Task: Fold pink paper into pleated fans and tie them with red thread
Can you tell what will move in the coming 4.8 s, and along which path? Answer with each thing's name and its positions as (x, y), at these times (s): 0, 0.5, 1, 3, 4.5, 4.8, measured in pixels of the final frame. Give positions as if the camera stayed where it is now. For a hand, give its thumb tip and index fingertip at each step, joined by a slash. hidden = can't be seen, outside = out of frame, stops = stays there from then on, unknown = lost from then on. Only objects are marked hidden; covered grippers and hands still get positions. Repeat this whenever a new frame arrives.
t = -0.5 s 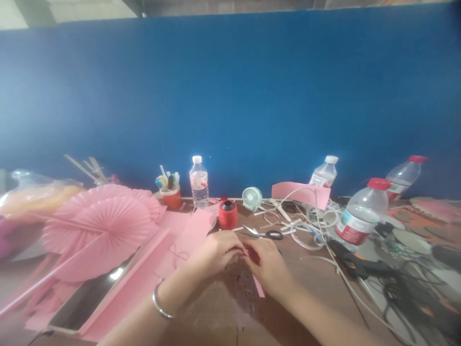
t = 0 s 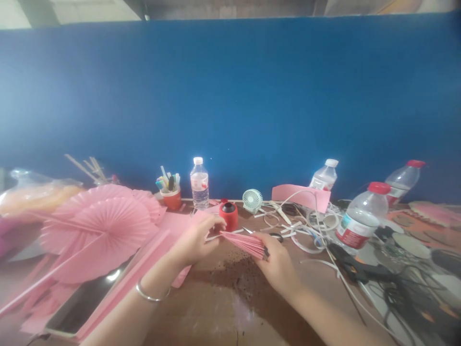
flat pink paper sheet: (186, 240) (186, 240) (186, 240) (183, 248) (198, 259) (172, 234)
right hand: (256, 250)/(251, 238) (251, 251)/(261, 220) (258, 237)/(255, 240) (237, 285)/(230, 259) stops

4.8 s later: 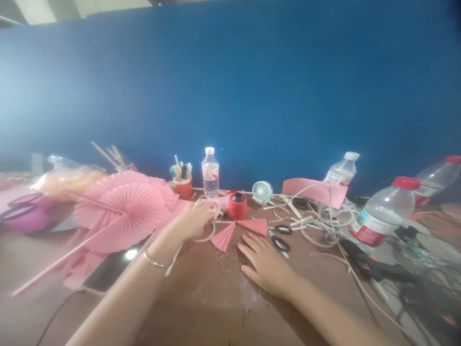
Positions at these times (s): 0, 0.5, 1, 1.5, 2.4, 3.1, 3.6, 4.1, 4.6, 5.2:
flat pink paper sheet: (184, 217) (197, 233) stops
thin roll of white tape: (203, 231) (210, 216) (247, 222) (251, 255) (242, 242) (217, 213) (206, 209) (223, 223) (224, 237) (233, 241)
left hand: (207, 228)/(211, 228) (213, 215)/(214, 218) (253, 238)/(247, 241) (258, 259)/(263, 248) (251, 235)/(249, 235) (226, 213)/(226, 215) (204, 198)/(205, 196) (229, 215)/(229, 218) (228, 225)/(227, 227) (240, 231)/(236, 234)
right hand: (243, 269)/(238, 245) (245, 267)/(238, 245) (263, 232)/(258, 222) (278, 218)/(277, 221) (282, 209)/(294, 202) (271, 224)/(277, 202) (315, 244)/(304, 240) (271, 229)/(260, 221) (290, 216)/(277, 215) (248, 240)/(244, 236)

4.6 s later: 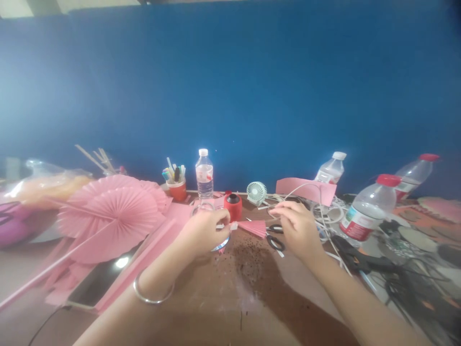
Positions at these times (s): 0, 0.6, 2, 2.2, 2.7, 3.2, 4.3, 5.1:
thin roll of white tape: (220, 239) (228, 243) (228, 255) (226, 251) (219, 226) (209, 215) (245, 246) (232, 235)
strip of white tape: hidden hidden hidden hidden (243, 219) (251, 220) (280, 283) (265, 282)
left hand: (224, 227)/(223, 230) (236, 233)/(232, 236) (239, 242)/(237, 243) (234, 239)/(237, 241) (219, 221)/(220, 224) (213, 217)/(215, 220) (248, 237)/(251, 237) (232, 218)/(231, 220)
right hand: (284, 216)/(272, 215) (245, 241)/(240, 238) (246, 245)/(240, 241) (249, 241)/(247, 244) (269, 217)/(265, 220) (295, 207)/(287, 213) (256, 237)/(253, 231) (265, 251)/(265, 260)

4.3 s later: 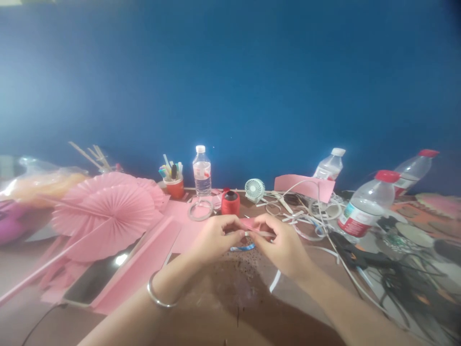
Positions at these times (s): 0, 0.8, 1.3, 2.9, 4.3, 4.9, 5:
pleated pink paper strip: (243, 223) (243, 223) (243, 223) (227, 220) (226, 223) (226, 233) (226, 232)
thin roll of white tape: (241, 242) (228, 231) (197, 210) (190, 219) stops
strip of white tape: (276, 279) (261, 278) (278, 175) (265, 180) (271, 180) (266, 187) (270, 185)
small mint-green electric fan: (254, 189) (254, 189) (254, 189) (252, 193) (254, 199) stops
left hand: (245, 233)/(248, 233) (229, 215)/(228, 216) (204, 218)/(206, 217) (219, 236)/(228, 228) (218, 242)/(235, 220) (225, 234)/(230, 237) (225, 232)/(229, 235)
right hand: (253, 233)/(250, 227) (261, 247)/(261, 256) (269, 185)/(275, 170) (259, 191)/(264, 174) (267, 191)/(270, 175) (259, 199)/(266, 181) (262, 194)/(270, 179)

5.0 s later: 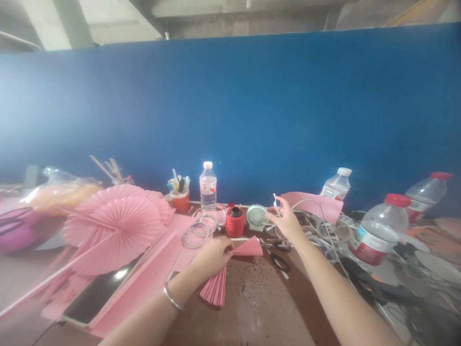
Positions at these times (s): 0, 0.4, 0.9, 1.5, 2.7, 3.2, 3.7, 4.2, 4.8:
pleated pink paper strip: (231, 253) (233, 251) (233, 239) (230, 245) (238, 235) (240, 235) stops
strip of white tape: (277, 204) (284, 195) (245, 229) (242, 236) (278, 304) (258, 292) (257, 290) stops
left hand: (229, 252)/(233, 255) (234, 242)/(232, 241) (230, 230)/(230, 227) (222, 225)/(220, 212) (234, 233)/(236, 229) (237, 232)/(239, 229) (240, 240)/(240, 229) stops
right hand: (269, 213)/(276, 198) (286, 198)/(284, 191) (238, 245)/(239, 219) (238, 249)/(236, 224) (238, 240)/(240, 241) (242, 232)/(243, 240) stops

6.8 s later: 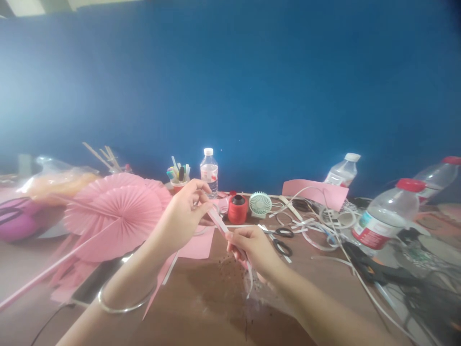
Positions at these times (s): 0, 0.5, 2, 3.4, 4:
pleated pink paper strip: (230, 236) (229, 238) (225, 235) (228, 228) (229, 226)
strip of white tape: (244, 259) (244, 260) (234, 259) (236, 249) (235, 243)
left hand: (213, 203)/(211, 195) (215, 202)/(210, 194) (220, 205)/(214, 186) (226, 217)/(225, 218) (225, 213)/(226, 210)
right hand: (226, 233)/(231, 251) (226, 235)/(230, 253) (223, 238)/(222, 257) (229, 232)/(226, 250) (228, 229)/(223, 242)

